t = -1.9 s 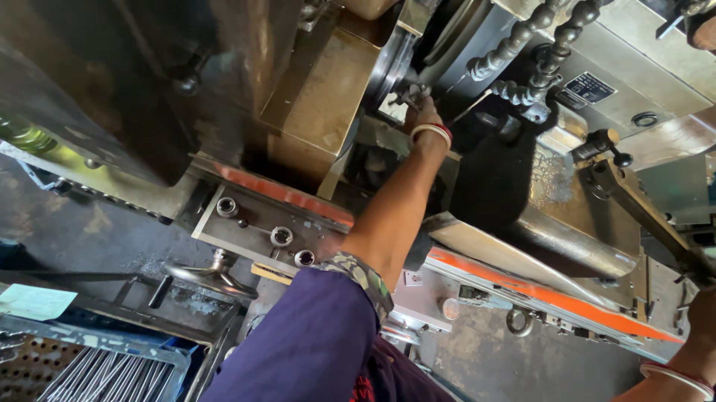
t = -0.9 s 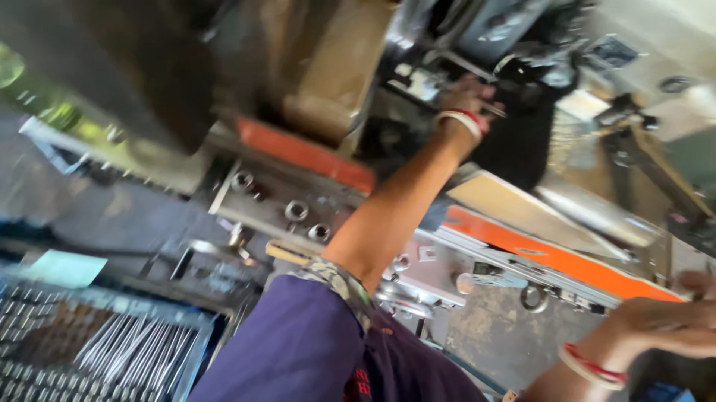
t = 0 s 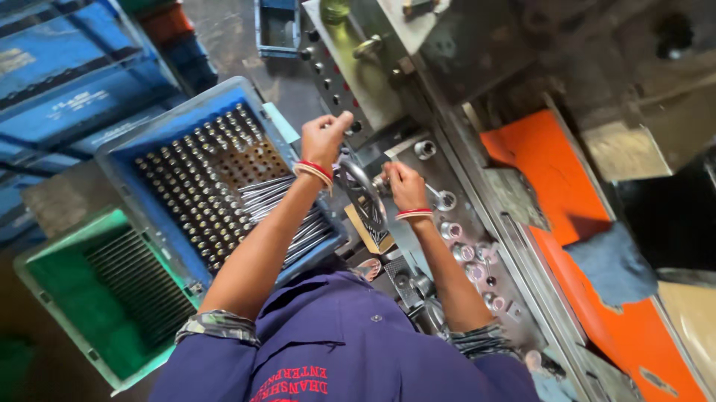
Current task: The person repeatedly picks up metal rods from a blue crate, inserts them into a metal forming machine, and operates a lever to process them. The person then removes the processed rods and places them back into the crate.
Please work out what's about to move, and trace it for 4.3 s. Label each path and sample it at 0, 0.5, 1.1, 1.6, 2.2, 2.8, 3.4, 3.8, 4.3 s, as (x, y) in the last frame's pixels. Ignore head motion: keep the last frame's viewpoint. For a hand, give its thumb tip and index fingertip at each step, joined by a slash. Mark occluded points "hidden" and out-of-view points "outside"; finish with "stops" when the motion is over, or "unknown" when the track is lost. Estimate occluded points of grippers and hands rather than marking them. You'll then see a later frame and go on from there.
shiny metal rod: (332, 126) (304, 137) (223, 147) (243, 142) hidden hidden hidden hidden hidden
shiny metal rod: hidden hidden (265, 182) (284, 208) (276, 179) (314, 206) (326, 210) (320, 209) (314, 161)
left hand: (348, 113)/(344, 133) (322, 125)/(320, 144) (222, 128)/(236, 151) (250, 136)/(248, 142) (254, 158)/(259, 180) (296, 151)/(306, 161) (327, 190)/(328, 204) (329, 195)/(327, 210) (305, 145)/(313, 157)
right hand: (384, 159)/(381, 171) (329, 147)/(331, 162) (280, 187)/(281, 183) (305, 203)/(294, 199) (298, 188)/(301, 196) (309, 230)/(323, 223) (339, 232)/(338, 224) (330, 233)/(333, 248) (380, 244)/(385, 256)

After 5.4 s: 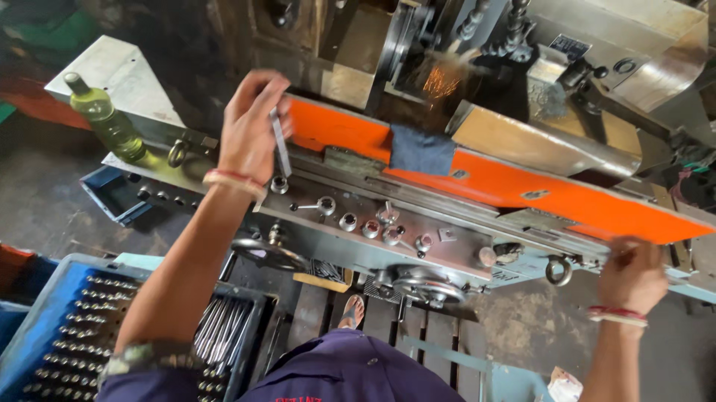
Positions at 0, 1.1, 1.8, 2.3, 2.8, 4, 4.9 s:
long metal machine lever: (638, 117) (644, 138) hidden hidden hidden (645, 145) (652, 144)
shiny metal rod: hidden (473, 73) hidden hidden hidden (457, 75) (458, 74)
shiny metal rod: (280, 143) (455, 116) (456, 114) (454, 115) (443, 104) (455, 109) (454, 110)
left hand: (278, 86)/(281, 87) (468, 101)/(467, 106) (465, 104)/(463, 105) (462, 104)/(461, 105) (462, 80)/(460, 87) (444, 48)/(450, 61) (446, 52)/(449, 66)
right hand: (619, 247)/(622, 248) outside/(711, 185) unknown

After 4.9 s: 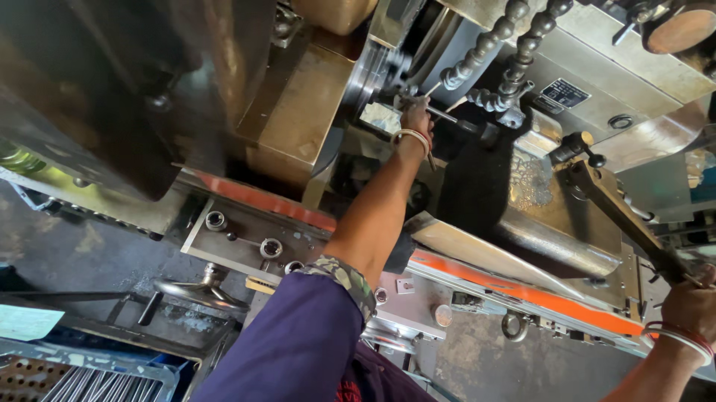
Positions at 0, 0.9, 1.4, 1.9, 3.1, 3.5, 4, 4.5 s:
shiny metal rod: (439, 113) (436, 143) (424, 135) (434, 118) (106, 234) (67, 303) (83, 339) outside
shiny metal rod: (428, 152) (399, 113) (398, 112) (435, 111) hidden hidden hidden hidden
left hand: (428, 83)/(429, 100) (419, 97)/(424, 102) (410, 100)/(412, 114) (405, 85)/(407, 84) (97, 214)/(109, 206) (74, 275)/(89, 293) (85, 313)/(93, 330) outside
right hand: (707, 276)/(692, 291) (691, 282)/(679, 294) unknown

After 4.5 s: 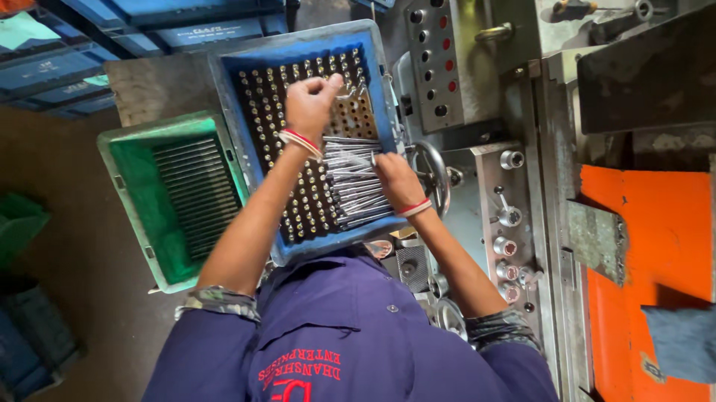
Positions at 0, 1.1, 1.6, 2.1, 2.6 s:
shiny metal rod: (356, 160) (374, 138) (382, 161) (405, 184) (410, 188)
left hand: (344, 80)/(340, 101) (358, 108)/(351, 112) (372, 121)/(379, 130) (416, 161)/(404, 164) (411, 176)/(401, 188)
right hand: (375, 168)/(375, 165) (393, 164)/(399, 150) (394, 181)/(404, 187) (411, 207)/(412, 211) (411, 218)/(417, 211)

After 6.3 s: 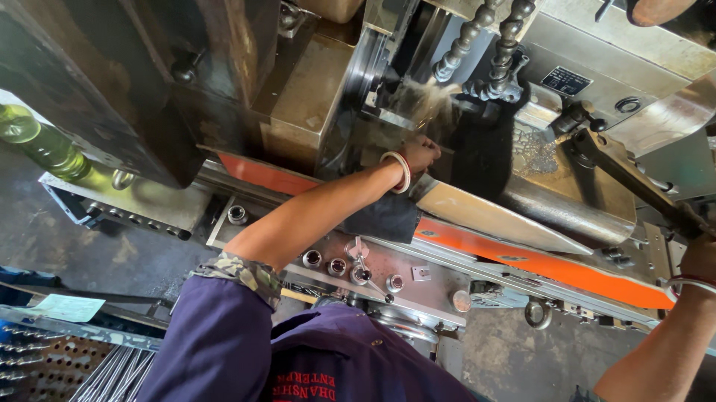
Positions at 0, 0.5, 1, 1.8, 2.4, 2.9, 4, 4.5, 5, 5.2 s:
long metal machine lever: hidden hidden hidden (642, 192) (637, 193) (641, 199) (649, 189) (639, 183) (626, 174) (626, 174)
shiny metal rod: hidden hidden hidden (441, 102) (448, 105) (444, 108) (432, 123) (433, 106) (429, 103) (441, 118)
shiny metal rod: (434, 148) (432, 147) (429, 155) (439, 142) (433, 144) (440, 143) (403, 107) (439, 100) (441, 98) (437, 93)
left hand: (445, 149)/(443, 147) (445, 144)/(438, 148) (450, 91)/(447, 100) (432, 66)/(438, 83) (433, 74)/(430, 94) (419, 72)/(439, 85) (416, 93)/(420, 99) (411, 81)/(408, 82) (410, 82)/(415, 80) (418, 75)/(422, 63)

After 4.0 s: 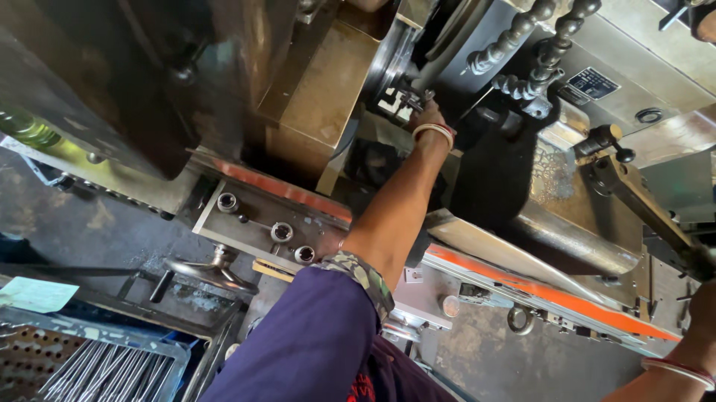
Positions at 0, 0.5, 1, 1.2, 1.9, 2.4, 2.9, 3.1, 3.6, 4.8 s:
small control lever with black knob: (262, 226) (262, 226) (262, 226) (262, 226) (260, 234) (255, 239) stops
shiny metal rod: (443, 122) (447, 104) (443, 100) (456, 120) (118, 213) (80, 282) (75, 322) (23, 341) (47, 304) hidden
shiny metal rod: (414, 100) (454, 99) (457, 96) (455, 93) hidden hidden hidden hidden hidden hidden
shiny metal rod: hidden hidden hidden hidden hidden hidden hidden (120, 361) (194, 369) (111, 352)
left hand: (430, 88)/(433, 94) (427, 74)/(423, 74) (426, 75)/(431, 73) (438, 70)/(443, 57) (103, 205)/(119, 206) (77, 263)/(96, 280) (59, 304)/(88, 316) (4, 329)/(37, 336) (45, 295)/(50, 296) (75, 326)/(93, 323)

